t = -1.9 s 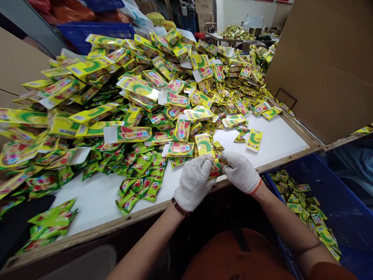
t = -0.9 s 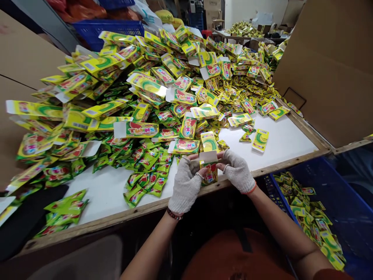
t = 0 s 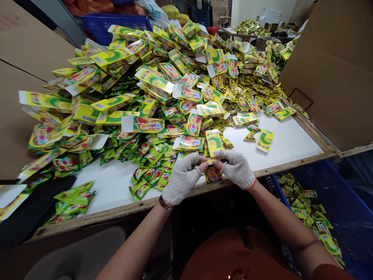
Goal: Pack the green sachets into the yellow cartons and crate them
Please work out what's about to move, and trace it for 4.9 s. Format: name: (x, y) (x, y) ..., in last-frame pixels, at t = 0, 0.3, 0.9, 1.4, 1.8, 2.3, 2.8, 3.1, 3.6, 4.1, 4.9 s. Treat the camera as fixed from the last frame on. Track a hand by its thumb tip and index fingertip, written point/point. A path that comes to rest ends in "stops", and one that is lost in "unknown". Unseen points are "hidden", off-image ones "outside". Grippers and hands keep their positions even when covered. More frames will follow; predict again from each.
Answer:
yellow carton: (212, 172) (212, 172) (355, 202) hidden hidden hidden hidden hidden hidden hidden hidden
bunch of green and yellow sachets: hidden hidden hidden (230, 145) (231, 141) (227, 154) (208, 160) (196, 169) (177, 171) (198, 176) (207, 168)
left hand: (209, 163)/(210, 163) (205, 176)/(213, 166) (199, 159)/(201, 161) (167, 151)/(167, 144) (171, 152)/(174, 144) (185, 151)/(181, 152) (186, 154)/(183, 153) (196, 167)/(189, 165) (169, 169)/(162, 168) (197, 170)/(197, 170) (206, 164)/(205, 159)
right hand: (212, 162)/(212, 163) (217, 171)/(210, 166) (249, 135)/(243, 142) (231, 145)/(231, 143) (229, 141)/(230, 137) (224, 151)/(225, 146) (212, 159)/(206, 155) (201, 164)/(203, 163) (186, 163)/(191, 166) (198, 171)/(206, 173) (209, 165)/(214, 156)

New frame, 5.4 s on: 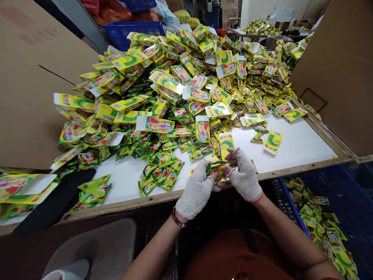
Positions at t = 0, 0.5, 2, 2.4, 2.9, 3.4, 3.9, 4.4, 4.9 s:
yellow carton: (203, 129) (203, 129) (214, 172) (215, 168) (217, 165) (221, 166) (219, 168) stops
bunch of green and yellow sachets: (217, 170) (231, 164) (226, 168) (225, 165) hidden hidden hidden hidden hidden
left hand: (220, 171)/(218, 165) (219, 168)/(213, 155) (211, 177)/(213, 164) (211, 175)/(214, 157) (213, 171)/(214, 153) (216, 166)/(212, 157) (215, 165)/(212, 164) (215, 167)/(217, 163) (218, 163)/(218, 164)
right hand: (222, 165)/(222, 156) (233, 156)/(231, 158) (224, 163)/(226, 168) (229, 165)/(224, 160) (224, 169)/(221, 171) (229, 160)/(227, 155) (222, 161)/(220, 153) (220, 164)/(217, 164) (219, 163)/(217, 163)

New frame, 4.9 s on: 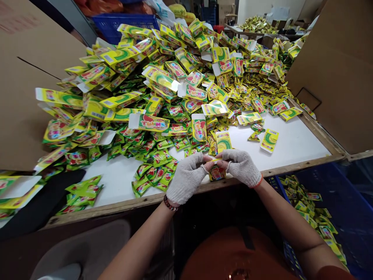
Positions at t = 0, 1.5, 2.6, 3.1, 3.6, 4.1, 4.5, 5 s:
yellow carton: (199, 128) (199, 128) (199, 128) (199, 128) (205, 127) (218, 168) (216, 168) (225, 167)
bunch of green and yellow sachets: hidden (193, 164) (208, 167) (214, 164) (223, 164) (228, 158) (231, 165) (226, 160)
left hand: (215, 162)/(215, 163) (190, 158)/(190, 159) (211, 165)/(207, 162) (215, 164)/(215, 159) (210, 137)/(199, 121) (209, 176)/(211, 163) (209, 177)/(211, 166) (220, 177)/(217, 169)
right hand: (216, 162)/(214, 162) (215, 151)/(213, 151) (211, 162)/(209, 158) (217, 162)/(214, 158) (226, 157)/(224, 159) (233, 151)/(231, 153) (234, 156)/(232, 162) (231, 160)/(226, 157)

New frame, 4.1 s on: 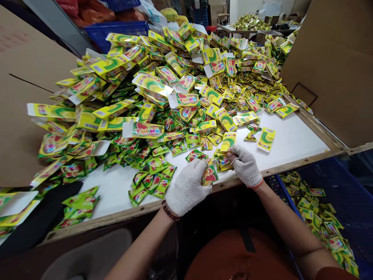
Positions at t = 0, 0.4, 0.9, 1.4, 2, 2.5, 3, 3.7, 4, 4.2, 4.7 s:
yellow carton: (210, 173) (209, 173) (216, 173) (216, 170) (212, 168) (209, 171) (206, 173) (205, 175) (206, 175) (206, 175) (331, 168)
left hand: (206, 180)/(208, 167) (206, 181)/(208, 169) (217, 180)/(213, 172) (210, 176)/(213, 157) (207, 173)/(208, 152) (207, 169)/(209, 159) (202, 171)/(204, 169) (202, 167)/(202, 166) (199, 175)/(204, 169) (202, 173)/(206, 169) (203, 150)/(205, 152)
right hand: (228, 153)/(226, 155) (229, 158)/(229, 164) (227, 162)/(223, 160) (224, 163)/(224, 166) (217, 168)/(212, 168) (216, 168)/(209, 172) (208, 169)/(205, 170) (204, 166)/(204, 167) (212, 173)/(202, 170) (211, 171)/(202, 166) (275, 135)/(257, 139)

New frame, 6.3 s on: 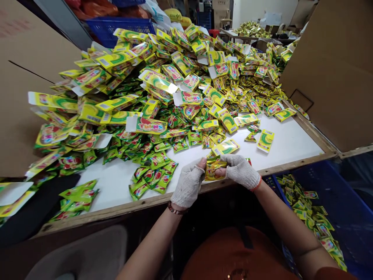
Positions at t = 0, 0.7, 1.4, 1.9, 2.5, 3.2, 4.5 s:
yellow carton: (225, 148) (226, 148) (226, 154) (214, 166) (217, 171) (216, 160) (218, 166)
bunch of green and yellow sachets: (214, 169) (242, 158) (236, 156) (232, 159) (229, 172) hidden hidden
right hand: (214, 173)/(211, 166) (240, 156)/(237, 152) (235, 153)/(232, 151) (231, 155)/(232, 157) (227, 167)/(220, 167) (223, 163)/(217, 162) (220, 161)/(215, 159)

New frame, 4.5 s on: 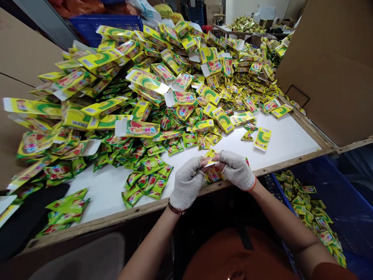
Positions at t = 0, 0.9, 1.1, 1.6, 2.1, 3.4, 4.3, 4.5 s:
yellow carton: (212, 170) (212, 171) (213, 170) (294, 163) hidden hidden hidden hidden
bunch of green and yellow sachets: hidden hidden hidden hidden (211, 155) (207, 170) (214, 169) (213, 169)
left hand: (208, 166)/(208, 162) (210, 167)/(209, 161) (210, 169)/(209, 162) (199, 164)/(198, 158) (200, 153)/(200, 153) (196, 161)/(196, 160) (211, 163)/(211, 164) (213, 165)/(210, 163)
right hand: (216, 163)/(211, 161) (218, 167)/(209, 158) (217, 169)/(210, 158) (264, 147)/(246, 146) (215, 146)/(214, 145) (206, 171)/(205, 170) (211, 170)/(219, 171) (212, 166)/(218, 164)

